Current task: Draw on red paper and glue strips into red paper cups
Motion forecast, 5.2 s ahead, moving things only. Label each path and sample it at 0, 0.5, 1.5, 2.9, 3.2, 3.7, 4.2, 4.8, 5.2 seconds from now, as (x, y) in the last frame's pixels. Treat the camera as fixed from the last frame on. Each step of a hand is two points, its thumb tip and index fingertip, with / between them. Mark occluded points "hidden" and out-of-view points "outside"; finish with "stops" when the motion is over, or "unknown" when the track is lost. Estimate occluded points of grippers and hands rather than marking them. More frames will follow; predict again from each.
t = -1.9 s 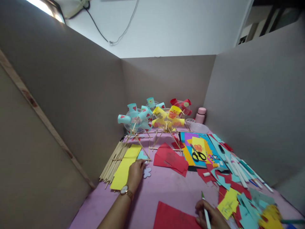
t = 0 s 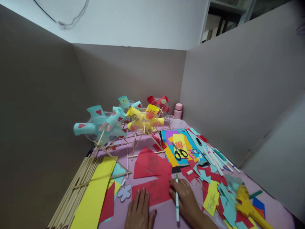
white marker with green tip: (177, 202) (175, 195) (173, 185) (169, 195) (170, 195) (170, 195) (169, 195) (168, 196) (172, 193)
left hand: (151, 208)/(148, 193) (149, 210)/(147, 196) (149, 192)/(150, 186) (152, 198)/(151, 186) (154, 208)/(152, 186) stops
right hand: (172, 190)/(167, 184) (172, 184)/(167, 175) (162, 182)/(162, 184) (160, 189)/(160, 193) (161, 190)/(160, 194) (160, 189)/(160, 193) (160, 190)/(160, 193) (159, 192)/(158, 194) (162, 188)/(161, 192)

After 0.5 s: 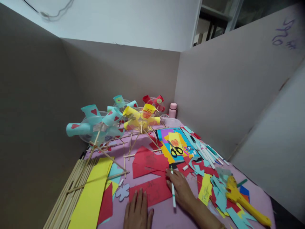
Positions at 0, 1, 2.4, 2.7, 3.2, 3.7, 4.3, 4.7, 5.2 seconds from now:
white marker with green tip: (173, 190) (170, 181) (167, 190) (169, 191) (168, 190) (167, 191) (166, 192) (170, 188) (167, 191)
left hand: (147, 208)/(146, 194) (148, 190)/(148, 184) (151, 195)/(149, 184) (153, 205)/(150, 184) stops
right hand: (170, 180)/(164, 172) (160, 179)/(160, 181) (159, 186)/(158, 190) (159, 187)/(159, 190) (159, 186)/(159, 190) (158, 187)/(158, 190) (158, 189)/(157, 191) (160, 185)/(160, 188) (157, 187)/(157, 191)

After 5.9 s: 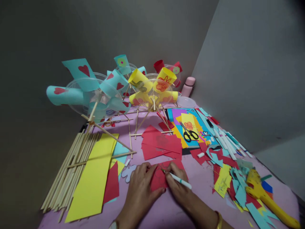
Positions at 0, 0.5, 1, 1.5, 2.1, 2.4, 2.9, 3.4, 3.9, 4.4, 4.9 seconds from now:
right hand: (167, 173)/(168, 177) (168, 174)/(168, 177) (167, 176)/(166, 178) (164, 177)/(164, 179) (164, 179)/(163, 182) (164, 180)/(164, 183) (167, 179)/(166, 182) (167, 176)/(168, 181) (168, 176)/(170, 180) (169, 174)/(169, 176) (167, 174)/(167, 177)

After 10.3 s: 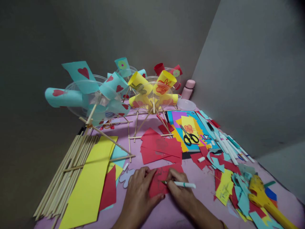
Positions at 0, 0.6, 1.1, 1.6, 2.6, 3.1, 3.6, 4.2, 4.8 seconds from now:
white marker with green tip: (181, 184) (181, 184) (178, 185) (179, 184) (193, 191) (216, 215) (216, 211) (187, 187) (189, 182)
left hand: (159, 195)/(156, 171) (159, 195)/(156, 172) (158, 195)/(157, 171) (159, 194)/(157, 171) (161, 197)/(158, 172) (169, 219)/(177, 215) (193, 224)/(189, 207) (164, 185)/(163, 171) (163, 189)/(162, 170)
right hand: (169, 182)/(170, 186) (169, 180)/(169, 183) (167, 181)/(166, 185) (168, 181)/(168, 187) (176, 184)/(181, 185) (205, 194)/(195, 198) (204, 192)/(198, 189) (173, 175)/(174, 177) (178, 169)/(177, 169)

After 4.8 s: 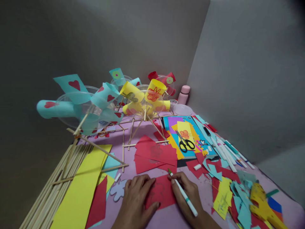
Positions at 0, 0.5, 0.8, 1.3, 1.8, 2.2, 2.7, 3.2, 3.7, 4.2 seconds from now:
white marker with green tip: (183, 194) (186, 197) (179, 203) (176, 205) (176, 205) (177, 204) (178, 205) (181, 204) (184, 204) (184, 207)
right hand: (172, 180)/(171, 180) (172, 183)/(171, 187) (165, 192)/(165, 197) (164, 193)/(162, 199) (166, 194)/(163, 198) (167, 192)/(163, 196) (167, 193)/(165, 197) (170, 194)/(167, 196) (173, 194)/(171, 198) (172, 196)/(172, 201)

